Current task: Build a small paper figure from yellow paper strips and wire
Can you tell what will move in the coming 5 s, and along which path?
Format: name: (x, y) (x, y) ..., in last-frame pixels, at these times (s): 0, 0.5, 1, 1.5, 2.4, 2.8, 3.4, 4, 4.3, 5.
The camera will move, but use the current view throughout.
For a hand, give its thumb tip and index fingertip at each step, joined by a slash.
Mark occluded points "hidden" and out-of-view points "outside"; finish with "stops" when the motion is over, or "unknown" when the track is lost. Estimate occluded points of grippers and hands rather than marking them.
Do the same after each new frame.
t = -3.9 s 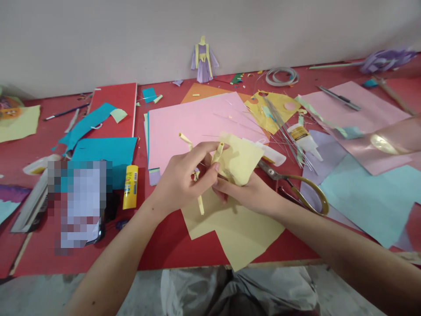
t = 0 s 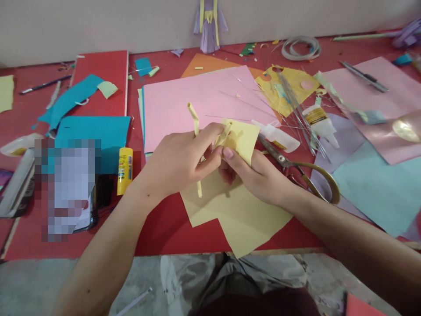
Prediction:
small pale yellow paper piece: (241, 140) (241, 140) (239, 143) (243, 142) (254, 137) (254, 138) (250, 141) stops
left hand: (216, 150)/(221, 136) (215, 150)/(220, 137) (215, 151)/(217, 139) (219, 151)/(213, 151) (225, 146)/(216, 150) (226, 145)/(215, 151) (222, 146)/(213, 150) stops
right hand: (223, 149)/(226, 177) (222, 149)/(226, 178) (218, 154)/(225, 179) (222, 154)/(227, 177) (225, 155)/(233, 173) (227, 154)/(233, 175) (221, 162)/(230, 171) stops

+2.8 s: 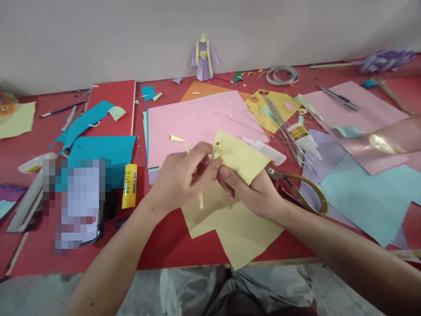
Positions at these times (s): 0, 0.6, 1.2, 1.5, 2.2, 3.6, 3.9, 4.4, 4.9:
small pale yellow paper piece: (241, 156) (239, 158) (238, 158) (238, 159) (238, 159) (223, 163) (225, 163) (229, 162) (229, 161)
left hand: (218, 162)/(209, 168) (215, 163)/(208, 167) (216, 162)/(208, 167) (216, 163)/(208, 166) (216, 163)/(210, 165) (215, 167)/(206, 163) (216, 166)/(207, 161) (217, 163)/(210, 158) (217, 165)/(209, 158)
right hand: (220, 170)/(226, 188) (215, 176)/(224, 184) (216, 176)/(225, 185) (216, 176)/(225, 186) (215, 176)/(225, 186) (211, 180)/(223, 187) stops

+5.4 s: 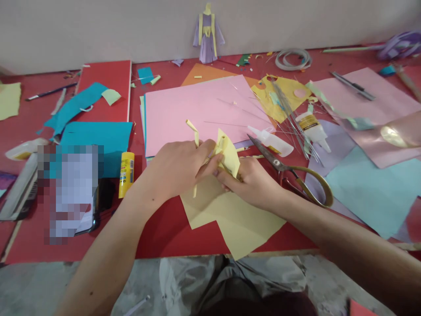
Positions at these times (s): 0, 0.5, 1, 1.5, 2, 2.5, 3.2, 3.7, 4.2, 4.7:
wire figure with rolled yellow paper limbs: (206, 159) (206, 159) (206, 159) (207, 160) (207, 160) (207, 161) (206, 162) (206, 162) (208, 162) (216, 160)
small pale yellow paper piece: (229, 153) (228, 154) (226, 154) (227, 156) (227, 156) (227, 157) (227, 158) (227, 159) (229, 162) (263, 157)
left hand: (218, 156)/(206, 151) (217, 156)/(206, 152) (217, 158)/(205, 154) (217, 158)/(204, 154) (216, 159)/(203, 154) (216, 160)/(203, 154) (215, 160)/(202, 156) (214, 163)/(202, 158) (212, 163)/(201, 161) (231, 157)/(212, 166)
right hand: (216, 171)/(223, 180) (215, 171)/(222, 179) (213, 172)/(218, 177) (215, 174)/(216, 176) (214, 174)/(215, 176) (211, 174)/(214, 174) (211, 175)/(215, 174) (211, 178)/(219, 180) (212, 178)/(218, 180) (220, 174)/(237, 193)

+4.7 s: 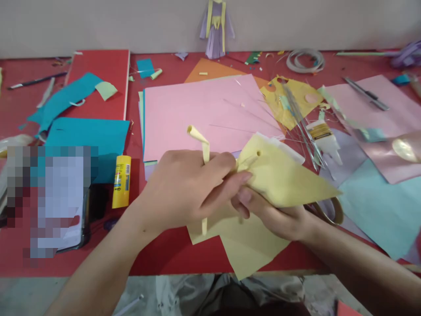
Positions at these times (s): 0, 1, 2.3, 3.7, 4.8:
wire figure with rolled yellow paper limbs: (225, 174) (219, 179) (209, 165) (204, 166) (208, 175)
small pale yellow paper piece: (282, 175) (262, 155) (260, 156) (264, 152) (282, 158)
left hand: (245, 175)/(220, 180) (230, 182)/(238, 182) (228, 159)/(224, 160) (233, 163)/(229, 162) (241, 173)/(243, 169)
right hand: (230, 190)/(247, 213) (241, 173)/(241, 206) (239, 168)/(241, 183) (241, 177)/(234, 181) (248, 179)/(259, 209)

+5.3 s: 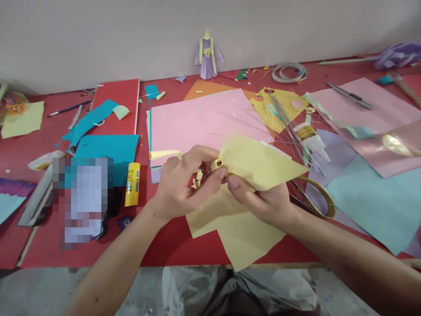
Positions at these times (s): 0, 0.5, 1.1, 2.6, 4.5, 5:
wire figure with rolled yellow paper limbs: (200, 172) (215, 174) (204, 165) (212, 168) (218, 173) (219, 169)
small pale yellow paper piece: (259, 162) (259, 160) (260, 157) (259, 159) hidden (275, 156)
left hand: (223, 167)/(223, 165) (228, 176)/(229, 169) (224, 162)/(218, 167) (229, 169)/(209, 181) (233, 183)/(214, 185) (232, 169)/(221, 177)

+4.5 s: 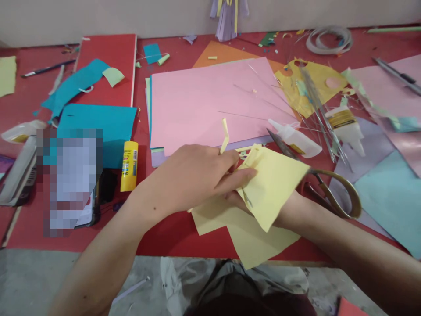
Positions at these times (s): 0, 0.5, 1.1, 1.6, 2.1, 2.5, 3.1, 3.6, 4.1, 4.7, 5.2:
wire figure with rolled yellow paper limbs: (234, 160) (241, 155) (241, 187) (231, 178) (231, 155) (258, 138) (244, 144) (233, 150) (224, 149) (222, 151) (222, 146)
small pale yellow paper piece: hidden (329, 142) (319, 169) (325, 163) (339, 124) (350, 94) (341, 108) (306, 119) (285, 134) (283, 132) (280, 123)
left hand: (255, 174)/(226, 174) (267, 156)/(244, 165) (262, 183)/(262, 183) (257, 175)/(262, 173) (248, 159)/(277, 142) (236, 158)/(260, 160) (260, 146)/(263, 120) (259, 152)/(257, 149) (269, 151)/(246, 150) (254, 153)/(239, 151) (257, 145)/(248, 146)

